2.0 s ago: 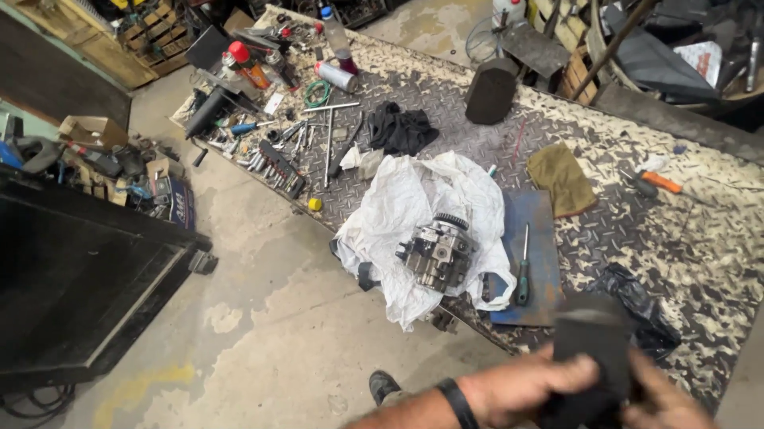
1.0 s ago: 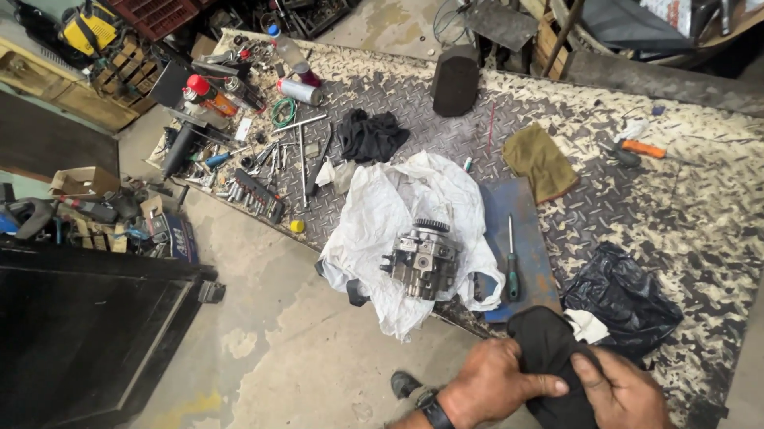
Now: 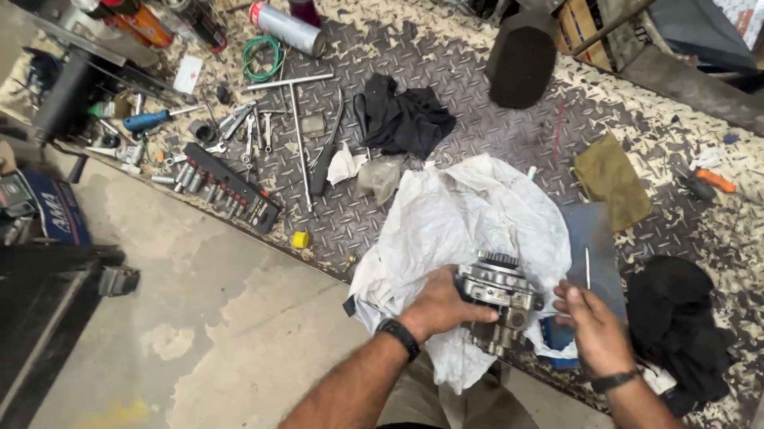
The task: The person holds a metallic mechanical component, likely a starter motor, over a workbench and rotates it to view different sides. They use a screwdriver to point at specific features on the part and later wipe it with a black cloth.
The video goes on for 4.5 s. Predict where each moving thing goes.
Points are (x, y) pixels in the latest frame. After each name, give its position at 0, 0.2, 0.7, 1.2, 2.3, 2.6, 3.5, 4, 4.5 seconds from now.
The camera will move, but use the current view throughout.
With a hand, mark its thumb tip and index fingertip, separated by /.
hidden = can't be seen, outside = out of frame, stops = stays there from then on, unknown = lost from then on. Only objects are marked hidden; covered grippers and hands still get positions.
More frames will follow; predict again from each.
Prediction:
metal pump with gear: (497, 303) (497, 302) (502, 302) (505, 298) (467, 320) (458, 339) (453, 356) (448, 355) (446, 353)
left hand: (497, 318)/(474, 277) (488, 310)/(482, 278) (494, 315)/(471, 276) (489, 338)/(469, 264) (463, 347)/(425, 307) (460, 377)/(423, 343) (452, 399)/(422, 364) stops
right hand: (573, 291)/(561, 287) (546, 270)/(533, 276) (535, 257)/(513, 271) (563, 259)/(523, 254) (501, 338)/(504, 318) (492, 380)/(493, 347) (490, 413)/(499, 355) (480, 414)/(488, 356) (481, 408)/(484, 346)

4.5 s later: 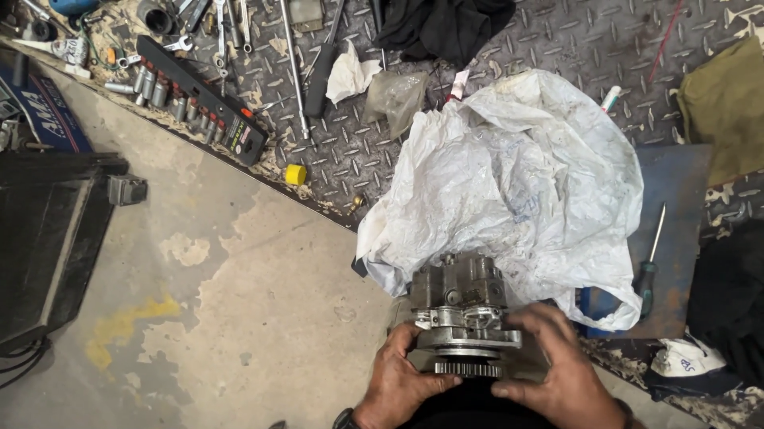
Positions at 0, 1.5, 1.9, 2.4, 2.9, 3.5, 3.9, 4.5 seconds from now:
green-handled screwdriver: (651, 262) (660, 263) (688, 275) (551, 342) (515, 326) (490, 334) (466, 330) (440, 330)
right hand: (494, 388)/(506, 315) (626, 303)/(646, 279) (668, 297)/(681, 287) (595, 374)/(565, 322) (559, 332)/(549, 322) (551, 351)/(545, 342) (543, 328)/(540, 334) (529, 397)/(543, 413)

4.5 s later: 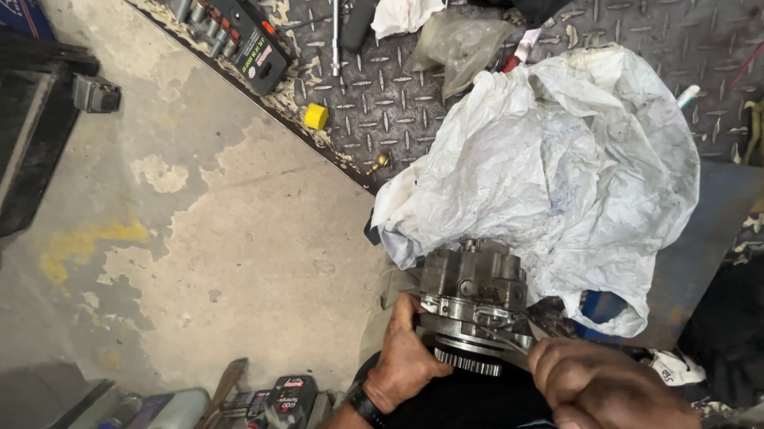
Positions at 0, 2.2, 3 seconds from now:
metal pump with gear: (474, 307) (440, 316) (448, 314)
green-handled screwdriver: (516, 347) (583, 351) (609, 349)
left hand: (454, 366)/(422, 309) (442, 346)/(408, 283) (437, 345)/(419, 285)
right hand: (570, 416)/outside (669, 369)/(657, 389) (682, 369)/(671, 391)

